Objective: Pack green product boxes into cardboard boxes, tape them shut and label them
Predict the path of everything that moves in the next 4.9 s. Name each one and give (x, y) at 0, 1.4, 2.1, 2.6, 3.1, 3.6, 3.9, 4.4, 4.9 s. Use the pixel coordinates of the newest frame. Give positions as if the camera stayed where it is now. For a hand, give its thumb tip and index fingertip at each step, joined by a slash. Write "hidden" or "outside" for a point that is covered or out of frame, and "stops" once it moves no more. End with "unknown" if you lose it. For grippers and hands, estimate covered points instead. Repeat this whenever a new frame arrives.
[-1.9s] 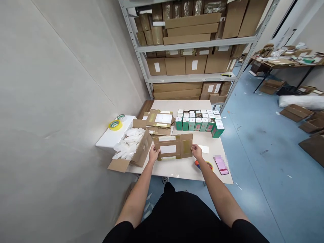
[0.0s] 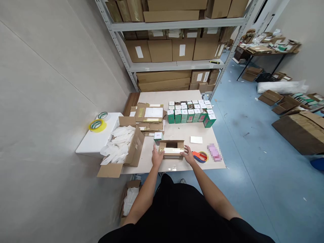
small brown cardboard box: (172, 149) (180, 154) (175, 152) (175, 152) (176, 152) (176, 152) (175, 153) (176, 155) (176, 156)
orange and blue tape dispenser: (200, 157) (200, 157) (200, 157) (200, 154) (194, 150) (187, 144) (184, 150) stops
left hand: (164, 150)/(155, 144) (176, 155)/(171, 148) (171, 152)/(168, 146) (172, 152)/(169, 146) (173, 152)/(169, 146) (173, 153)/(169, 147) (173, 153)/(169, 147) (183, 142)/(180, 148) (184, 144)/(183, 145)
right hand: (181, 152)/(184, 145) (188, 154)/(188, 149) (190, 151)/(189, 144) (198, 161)/(199, 155) unknown

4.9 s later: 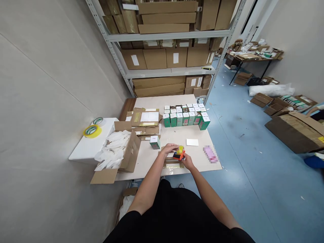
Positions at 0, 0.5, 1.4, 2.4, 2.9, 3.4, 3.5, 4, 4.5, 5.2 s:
orange and blue tape dispenser: (179, 153) (178, 153) (178, 151) (175, 149) (173, 150) (170, 150) (170, 150) (168, 151) (168, 152) (183, 149)
left hand: (180, 146)/(179, 147) (178, 147)/(177, 140) (173, 141)/(171, 136) (161, 150)/(159, 149) (160, 151)/(157, 151) (159, 154)/(156, 154) (160, 154)/(157, 155) (161, 155)/(158, 152) (166, 160)/(165, 149) (166, 160)/(165, 148)
right hand: (180, 159)/(180, 157) (179, 159)/(179, 156) (178, 157)/(179, 154) (178, 151)/(177, 146) (176, 151)/(176, 148) (169, 151)/(173, 149) (169, 151)/(173, 149) (169, 151)/(172, 150) (168, 154)/(172, 150) (183, 150)/(187, 149)

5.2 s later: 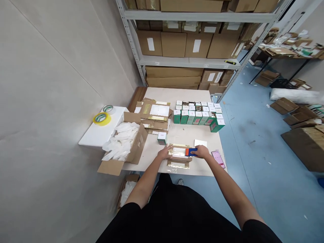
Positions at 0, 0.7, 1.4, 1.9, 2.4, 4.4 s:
orange and blue tape dispenser: (191, 152) (204, 154) (205, 157) (206, 162) stops
left hand: (172, 159)/(172, 146) (171, 158)/(171, 145) (171, 158)/(171, 145) (176, 151)/(171, 144) (173, 150)/(168, 145) (173, 148)/(173, 142)
right hand: (191, 152)/(195, 151) (201, 156)/(206, 155) (204, 160)/(206, 157) (186, 151)/(190, 153) (189, 152)/(191, 154) unknown

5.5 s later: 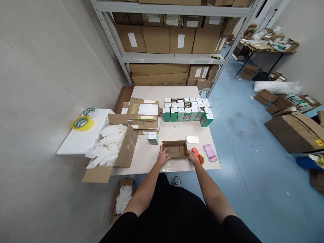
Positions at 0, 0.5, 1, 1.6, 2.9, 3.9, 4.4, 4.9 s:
small brown cardboard box: (175, 150) (176, 150) (167, 156) (134, 174) (132, 175) (177, 149) (171, 147) (177, 147)
bunch of white paper strips: hidden hidden hidden hidden (131, 141) (175, 150) stops
left hand: (171, 157)/(170, 157) (171, 160)/(172, 161) (164, 169)/(166, 167) (138, 184)/(139, 182) (139, 182)/(140, 181) (172, 157)/(173, 156) stops
right hand: (188, 150)/(186, 149) (186, 148)/(185, 139) (173, 147)/(173, 146) (128, 155)/(127, 147) (117, 148)/(117, 148) (183, 146)/(182, 140) (181, 144)/(182, 137) (211, 146)/(214, 143)

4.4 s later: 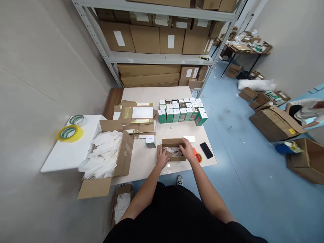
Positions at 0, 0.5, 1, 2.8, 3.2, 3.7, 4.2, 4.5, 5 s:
green and white product box: (151, 141) (151, 141) (151, 141) (151, 143) (145, 144) (145, 139) (172, 146) (173, 152) (175, 154)
smartphone: (207, 151) (206, 148) (203, 150) (203, 143) stops
left hand: (170, 158)/(170, 158) (170, 158)/(171, 157) (172, 159)/(171, 159) (148, 146)/(148, 141) (141, 145)/(137, 141) unknown
right hand: (181, 145)/(181, 138) (208, 145)/(210, 141) (207, 148)/(210, 144) (156, 139)/(154, 138) (144, 145)/(143, 145) (152, 140)/(152, 138) unknown

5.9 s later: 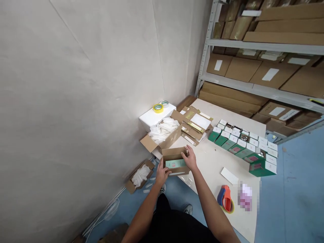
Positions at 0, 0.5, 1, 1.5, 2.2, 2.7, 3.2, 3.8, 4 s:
small brown cardboard box: (176, 161) (173, 155) (171, 157) (176, 157) (202, 165) (201, 166) (201, 167) (199, 165) (199, 165)
green and white product box: (175, 163) (176, 157) (174, 159) (178, 159) (198, 165) stops
bunch of white paper strips: hidden hidden (173, 125) (181, 128) (200, 164) stops
left hand: (170, 171)/(169, 172) (167, 163)/(167, 165) (165, 163)/(165, 164) (168, 163)/(169, 164) (191, 168)/(192, 167) (189, 165)/(184, 153) (187, 172)/(191, 160) (190, 162)/(191, 160) (190, 161)/(196, 153)
right hand: (183, 153)/(183, 147) (170, 128)/(170, 123) (167, 124)/(167, 124) (177, 126)/(178, 126) (203, 168)/(206, 161) (215, 181)/(219, 175) (207, 177)/(212, 170) (208, 176)/(214, 177) (207, 176)/(215, 182)

